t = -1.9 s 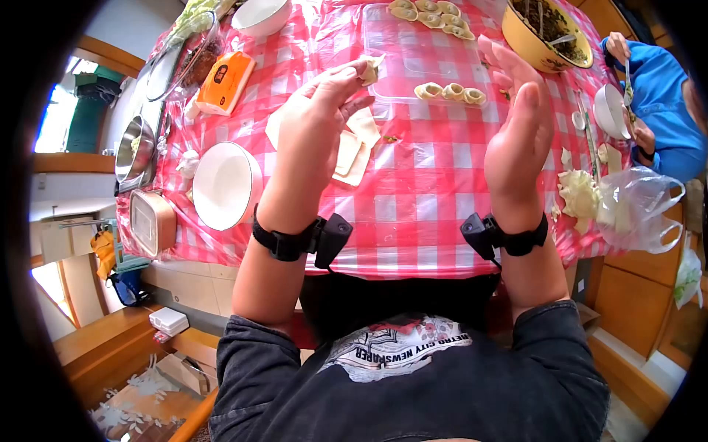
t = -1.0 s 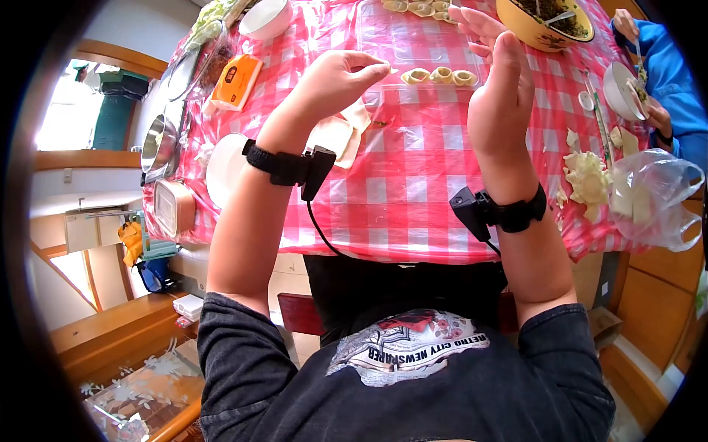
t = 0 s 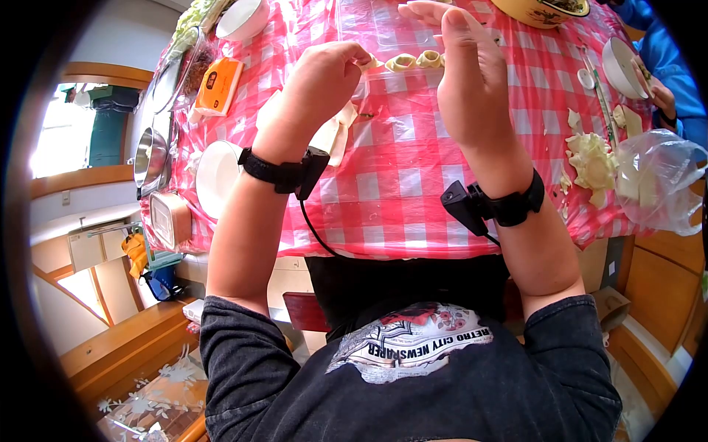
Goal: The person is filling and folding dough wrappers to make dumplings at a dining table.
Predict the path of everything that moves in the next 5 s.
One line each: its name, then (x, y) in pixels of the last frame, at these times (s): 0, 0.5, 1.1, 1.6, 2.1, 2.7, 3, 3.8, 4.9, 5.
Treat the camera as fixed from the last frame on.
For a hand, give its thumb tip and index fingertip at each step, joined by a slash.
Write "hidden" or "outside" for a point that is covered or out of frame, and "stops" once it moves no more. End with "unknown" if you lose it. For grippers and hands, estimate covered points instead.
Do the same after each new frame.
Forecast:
left hand: (358, 59)/(367, 53) (358, 57)/(365, 52) (358, 55)/(362, 52) (355, 54)/(357, 47) (360, 57)/(366, 34) (358, 57)/(366, 33) (334, 53)/(331, 31) (282, 111)/(275, 97) (285, 105)/(274, 95) (286, 104)/(274, 95)
right hand: (458, 10)/(418, 9) (443, 17)/(410, 17) (435, 24)/(409, 24) (436, 23)/(407, 29) (435, 19)/(403, 27) (448, 15)/(413, 23) (451, 16)/(414, 12) (416, 28)/(389, 29) (403, 38)/(393, 59) (400, 39)/(393, 61)

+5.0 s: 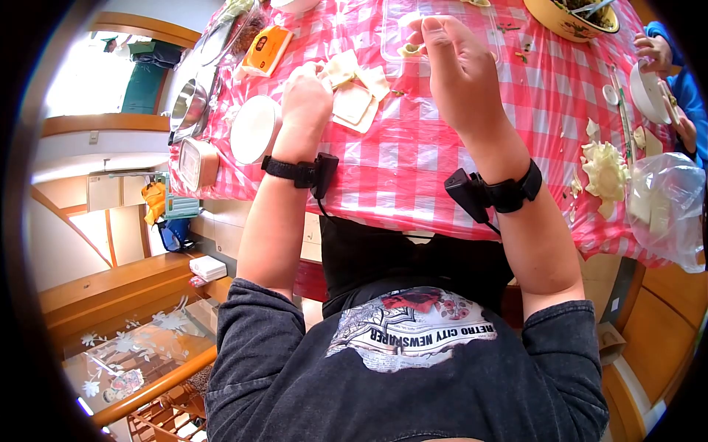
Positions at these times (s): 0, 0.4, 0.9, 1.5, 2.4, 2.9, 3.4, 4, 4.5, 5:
square dough wrapper: (309, 76) (308, 76) (303, 75) (298, 68) (288, 59) (312, 73) (344, 115) (299, 147) (292, 187) (304, 176)
left hand: (327, 73)/(317, 64) (327, 75)/(320, 73) (313, 67)/(305, 69) (295, 56)/(287, 58) (271, 43)/(266, 47) (268, 62)/(294, 60) (293, 99)/(321, 90) (251, 128)/(296, 110) (271, 158)/(300, 135) (272, 159)/(301, 138)
right hand: (428, 23)/(423, 43) (425, 25)/(419, 43) (429, 24)/(422, 44) (420, 29)/(420, 46) (415, 30)/(413, 46) (371, 69)/(380, 54) (353, 91)/(350, 90) (305, 143)/(307, 128) (279, 173)/(285, 167) (274, 157)/(279, 144)

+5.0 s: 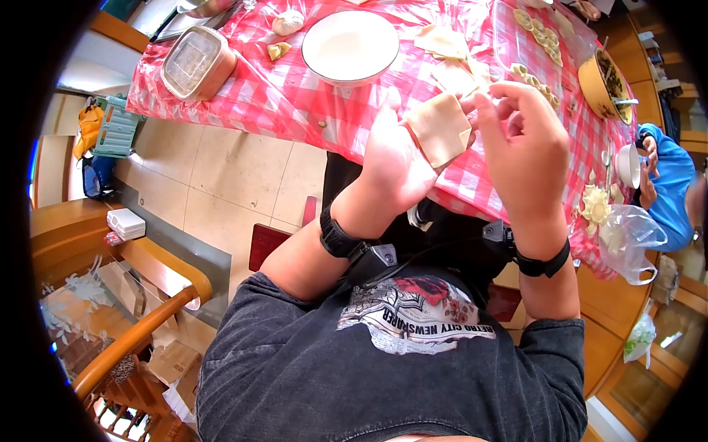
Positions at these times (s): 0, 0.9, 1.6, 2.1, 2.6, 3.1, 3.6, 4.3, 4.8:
square dough wrapper: (439, 129) (437, 103) (446, 112) (442, 107) (434, 102) (430, 98) (434, 98) (430, 96) (413, 116)
left hand: (390, 91)/(456, 91) (409, 62)/(455, 68) (419, 65)/(465, 77) (406, 66)/(450, 72) (408, 68)/(451, 70) (396, 62)/(449, 66) (402, 62)/(452, 67) (400, 62)/(447, 66) (396, 65)/(428, 64)
right hand: (482, 99)/(497, 93) (470, 119)/(465, 108) (467, 85)/(470, 83) (460, 78)/(455, 79) (455, 94)/(472, 73) (459, 103)/(475, 88) (459, 109)/(477, 88) (481, 84)/(480, 79) (397, 67)/(383, 54)

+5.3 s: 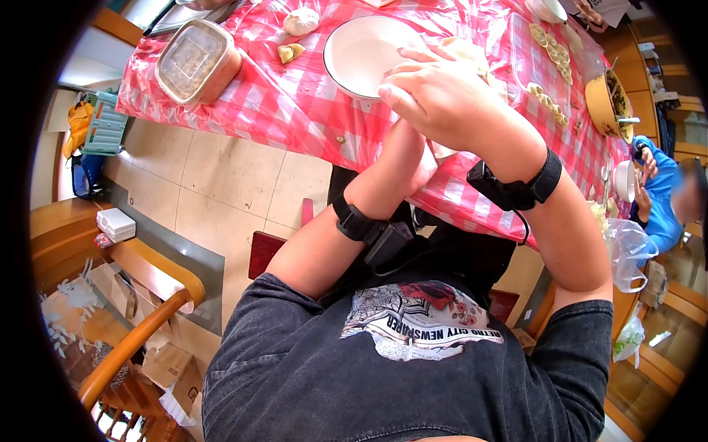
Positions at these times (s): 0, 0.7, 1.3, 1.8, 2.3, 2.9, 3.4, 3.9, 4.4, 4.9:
square dough wrapper: (441, 147) (449, 128) stops
left hand: (422, 81)/(447, 81) (422, 92)/(467, 101) stops
right hand: (396, 92)/(404, 94) (507, 124)/(496, 103) (470, 171)/(473, 144) (462, 179)/(467, 150) (446, 194)/(450, 162) (447, 187)/(454, 155) (442, 191)/(447, 156) (438, 186)/(443, 158) (441, 193)/(442, 162) (444, 189)/(447, 151)

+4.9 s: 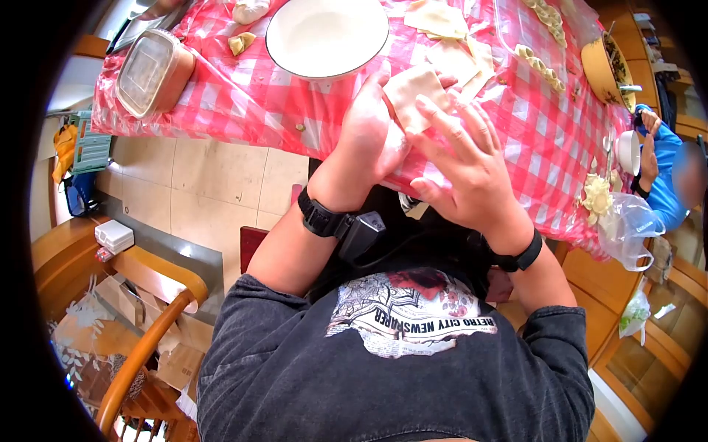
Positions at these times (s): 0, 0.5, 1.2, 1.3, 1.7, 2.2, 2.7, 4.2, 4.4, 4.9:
square dough wrapper: (417, 96) (415, 97) (456, 98) (480, 99) (569, 87) (542, 71) (541, 59) (539, 64) stops
metal fork: hidden (623, 85) (623, 85) (623, 85) (623, 85) (618, 83) (609, 81) (637, 85) (636, 83) (632, 80)
left hand: (381, 64)/(441, 64) (383, 55)/(441, 58) (431, 47)/(472, 64) (460, 44)/(496, 66) (562, 21)/(581, 61) (523, 16)/(557, 53) (519, 7)/(549, 47) stops
right hand: (419, 170)/(419, 126) (491, 172)/(496, 135) (617, 198)/(626, 181) (640, 199)/(645, 181) (672, 140)/(666, 134) (632, 80)/(633, 79) (625, 85)/(621, 81) (653, 84)/(650, 86) (655, 88)/(652, 89) (637, 74)/(631, 77)

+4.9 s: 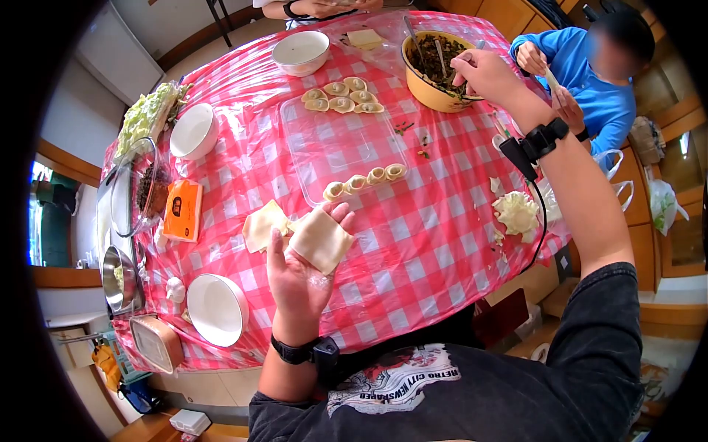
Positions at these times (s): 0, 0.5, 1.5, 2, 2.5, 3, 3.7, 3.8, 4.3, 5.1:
metal fork: (460, 70) (454, 47) (437, 45) (447, 46) (447, 51) (459, 61) (482, 72) (485, 71) (397, 177) (335, 266)
scoop of vegetable filling: hidden hidden hidden hidden hidden (423, 64) (447, 69) (447, 67) (363, 176) (317, 241)
right hand: (457, 58)/(458, 65) (453, 38)/(451, 41) (436, 35)/(440, 35) (451, 31)/(448, 34) (455, 35)/(451, 41) (484, 50)/(474, 51) (509, 64)/(498, 64) (513, 65)/(502, 64) (458, 137)/(437, 140) (392, 245)/(382, 233)

